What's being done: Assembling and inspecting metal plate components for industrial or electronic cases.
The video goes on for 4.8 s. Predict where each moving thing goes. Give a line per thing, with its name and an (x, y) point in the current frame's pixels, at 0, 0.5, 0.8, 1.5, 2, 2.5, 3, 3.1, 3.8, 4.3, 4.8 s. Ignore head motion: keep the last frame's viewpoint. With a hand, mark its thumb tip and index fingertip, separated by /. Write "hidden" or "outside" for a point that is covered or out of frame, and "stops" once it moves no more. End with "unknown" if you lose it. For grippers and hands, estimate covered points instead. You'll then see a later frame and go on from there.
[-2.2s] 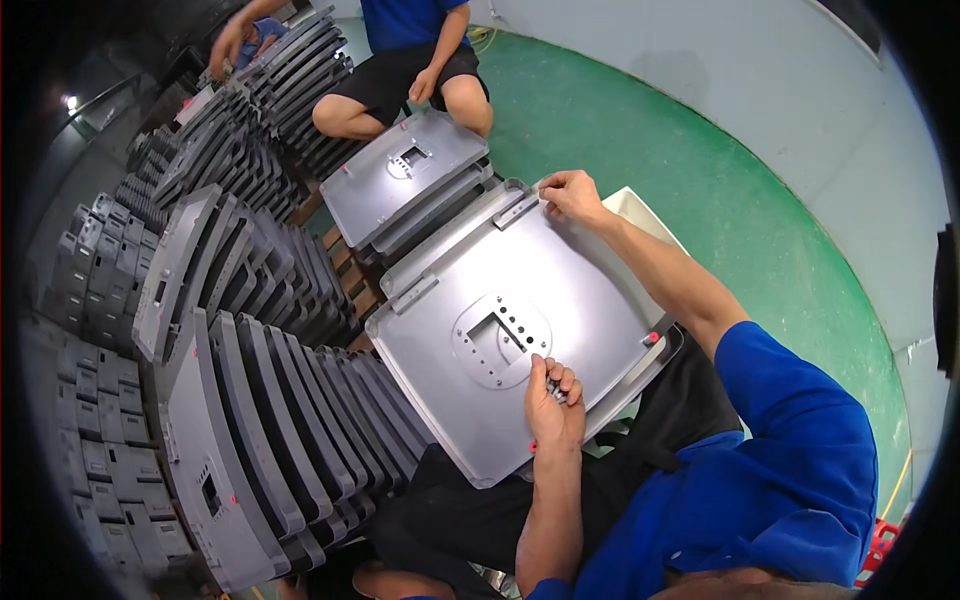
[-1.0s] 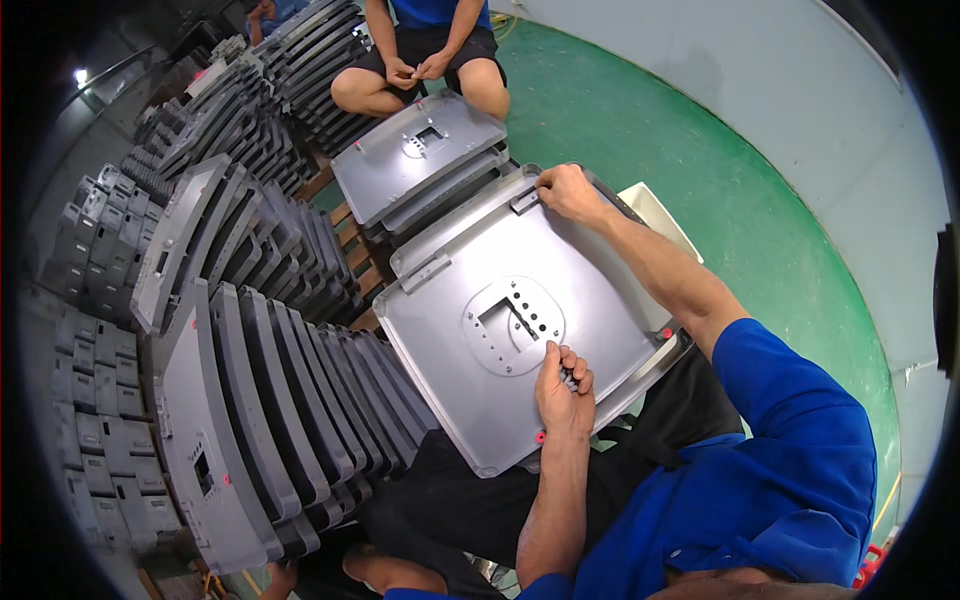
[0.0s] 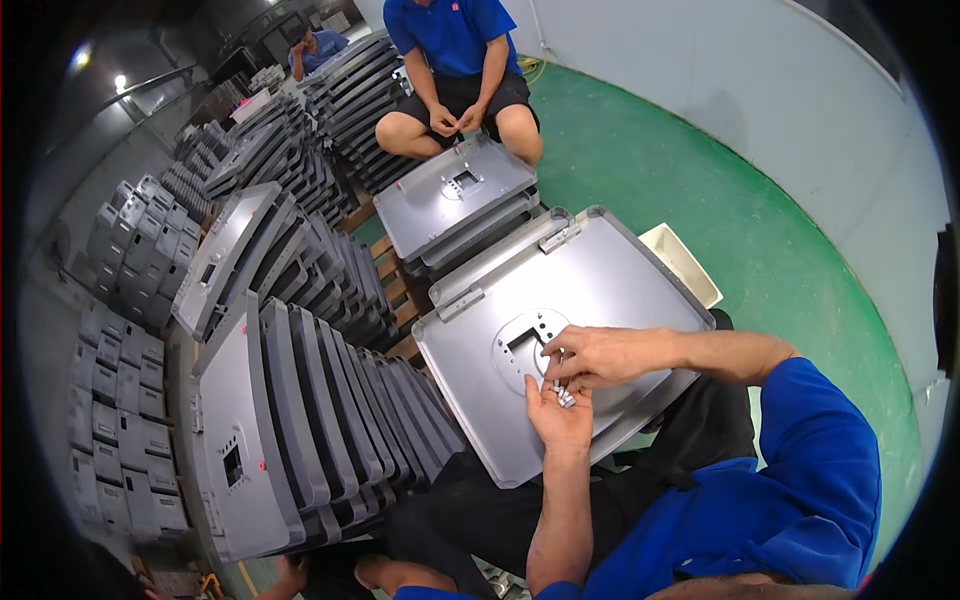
left hand: (527, 376)/(560, 351) (545, 373)/(562, 361) (549, 370)/(563, 374) (548, 372)/(568, 374) (552, 368)/(568, 372) (553, 367)/(571, 372) (538, 374)/(568, 367) (531, 377)/(565, 364) (531, 382)/(561, 363) (543, 374)/(560, 381) (535, 375)/(554, 377)
right hand: (578, 389)/(556, 384) (576, 380)/(568, 374) (573, 376)/(566, 364) (573, 251)/(572, 247) (564, 234)/(562, 229) (563, 234)/(559, 229) (567, 245)/(559, 236) (564, 270)/(552, 260) (581, 404)/(566, 396) (573, 386)/(566, 373) (562, 374)/(557, 370)

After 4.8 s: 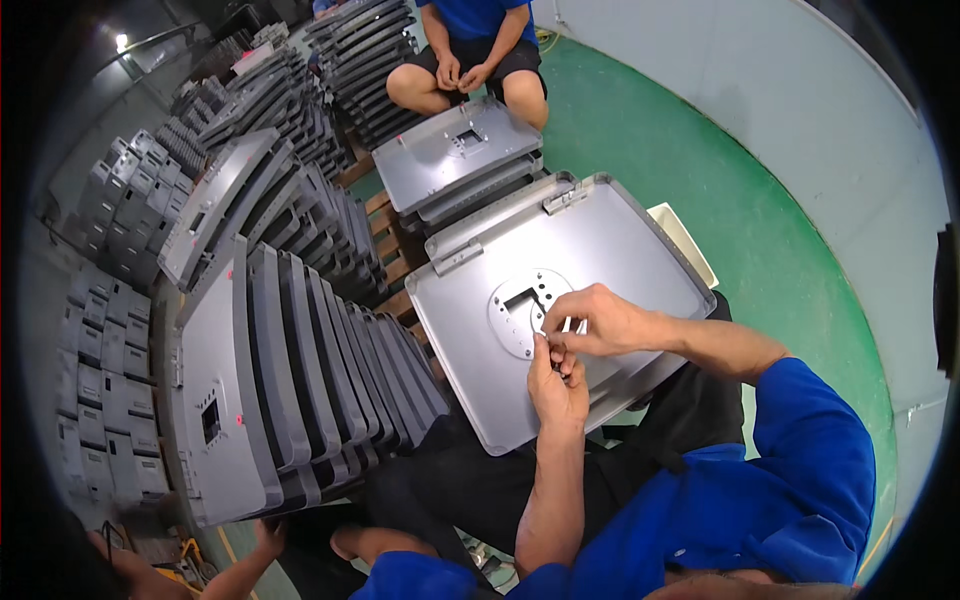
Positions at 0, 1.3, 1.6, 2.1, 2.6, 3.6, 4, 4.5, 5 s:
left hand: (532, 337)/(552, 339) (544, 334)/(566, 332) (546, 332)/(567, 331) (552, 328)/(572, 325) (541, 323)/(561, 319) (510, 337)/(540, 307) (518, 340)/(537, 323) (547, 340)/(564, 347) (536, 340)/(548, 349)
right hand: (562, 336)/(557, 332) (469, 251)/(466, 249) (468, 251)/(463, 249) (468, 252)/(466, 253) (471, 252)/(466, 251) (567, 357)/(550, 350) (570, 356)/(559, 349) (580, 344)/(572, 335) (571, 346)/(555, 332)

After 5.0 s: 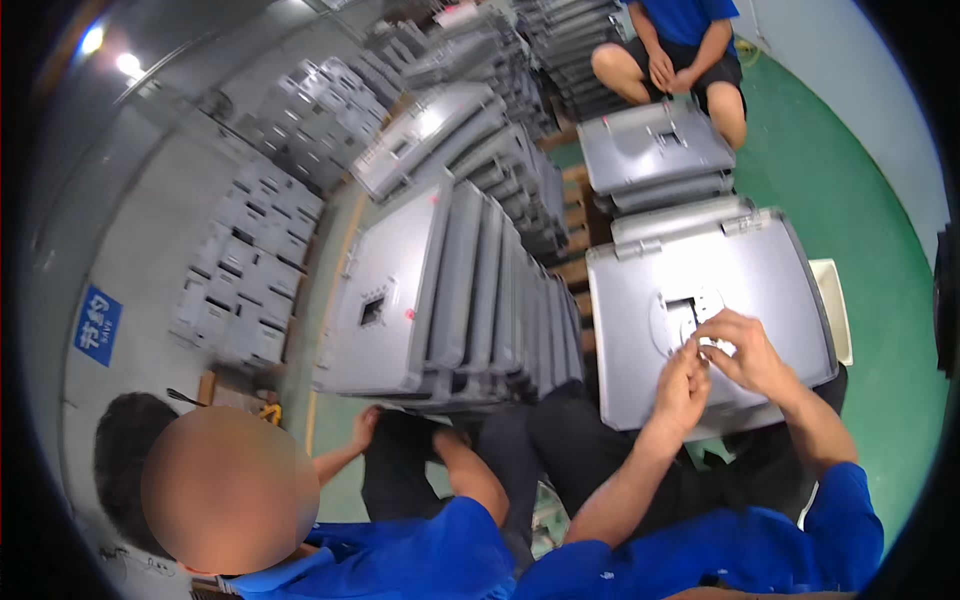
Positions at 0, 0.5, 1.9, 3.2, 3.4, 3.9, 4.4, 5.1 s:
handful of small metal pins: hidden hidden hidden (679, 371) (670, 367) (690, 392) (708, 412) hidden
left hand: (683, 339)/(690, 351) (689, 343)/(703, 352) (690, 343)/(706, 352) (660, 333)/(682, 337) (645, 332)/(673, 325) (669, 353)/(697, 344) (695, 382)/(716, 383) (648, 390)/(661, 411)
right hand: (708, 354)/(700, 336) (698, 270)/(695, 263) (648, 245)/(648, 241) (655, 257)/(649, 243) (664, 296)/(657, 279) (698, 397)/(691, 382) (724, 413)/(723, 400) (736, 412)/(731, 398)

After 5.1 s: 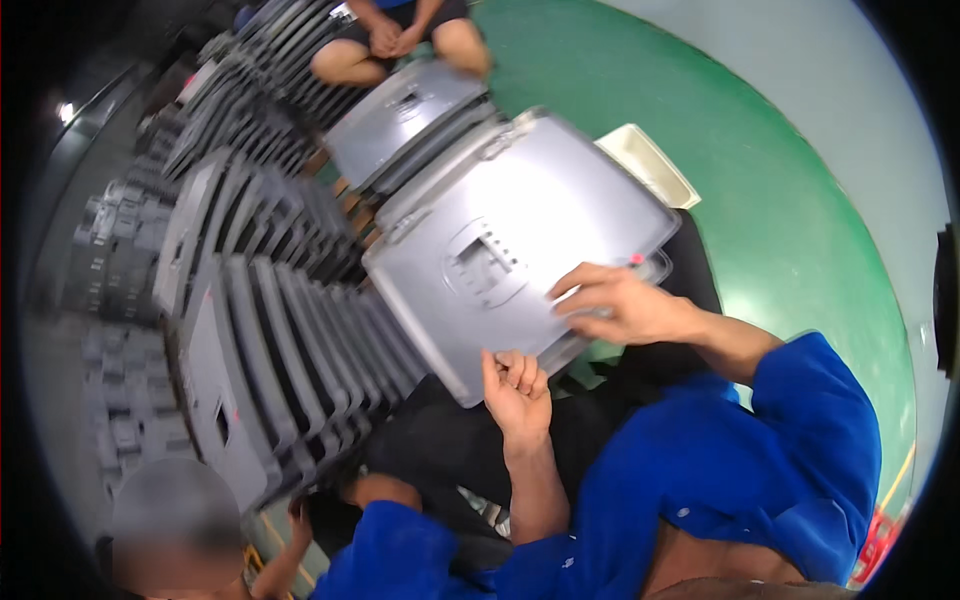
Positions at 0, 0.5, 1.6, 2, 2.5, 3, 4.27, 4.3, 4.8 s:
gray metal plate with rectangular cutout: (216, 402) (216, 402) (216, 390) (214, 387) (408, 239) (523, 239) (525, 242) (524, 243) (524, 234)
left hand: (483, 352)/(506, 364) (311, 490)/(318, 462) (292, 496)/(295, 492) (251, 557)/(244, 489) (297, 434)/(315, 391) (472, 335)/(477, 345) (419, 338)/(451, 351) (407, 341)/(446, 349) (412, 306)/(444, 270)
right hand: (580, 325)/(565, 315) (374, 314)/(359, 296) (227, 344)/(231, 329) (248, 316)/(250, 307) (524, 144)/(487, 123) (622, 186)/(589, 166) (613, 172)/(599, 155) (614, 169)/(600, 151) (490, 296)/(466, 284)

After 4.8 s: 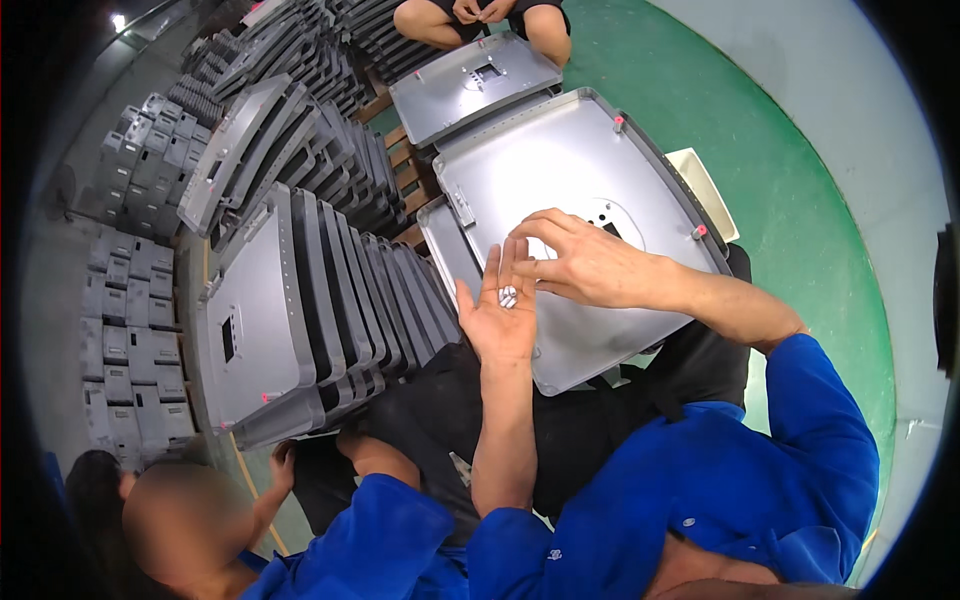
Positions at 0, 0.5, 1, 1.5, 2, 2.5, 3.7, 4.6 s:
handful of small metal pins: (507, 297) (516, 296) hidden hidden hidden hidden (487, 306) (495, 312)
left hand: (458, 278)/(497, 249) (478, 271)/(511, 251) (517, 269)/(532, 277) (512, 270)/(526, 287) (470, 274)/(497, 269) (470, 276)/(497, 271) (427, 299)/(466, 253) (450, 295)/(475, 266)
right hand: (545, 285)/(525, 267) (530, 292)/(514, 282) (537, 274)/(530, 264) (526, 274)/(521, 267) (477, 192)/(479, 192) (471, 197)/(471, 196) (503, 302)/(491, 292) (496, 312)/(484, 304)

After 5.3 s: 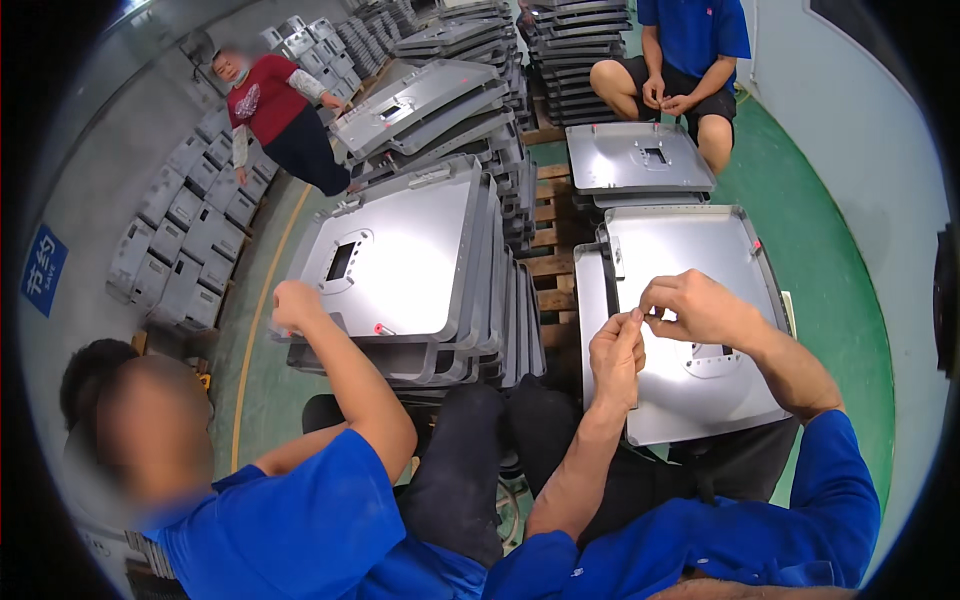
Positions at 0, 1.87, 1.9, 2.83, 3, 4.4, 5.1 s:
right hand: (653, 324)/(652, 310) (444, 162)/(439, 165) (444, 161)/(439, 165) (516, 252)/(493, 249) (543, 274)/(523, 271) (428, 169)/(425, 164) (414, 151)/(418, 130)

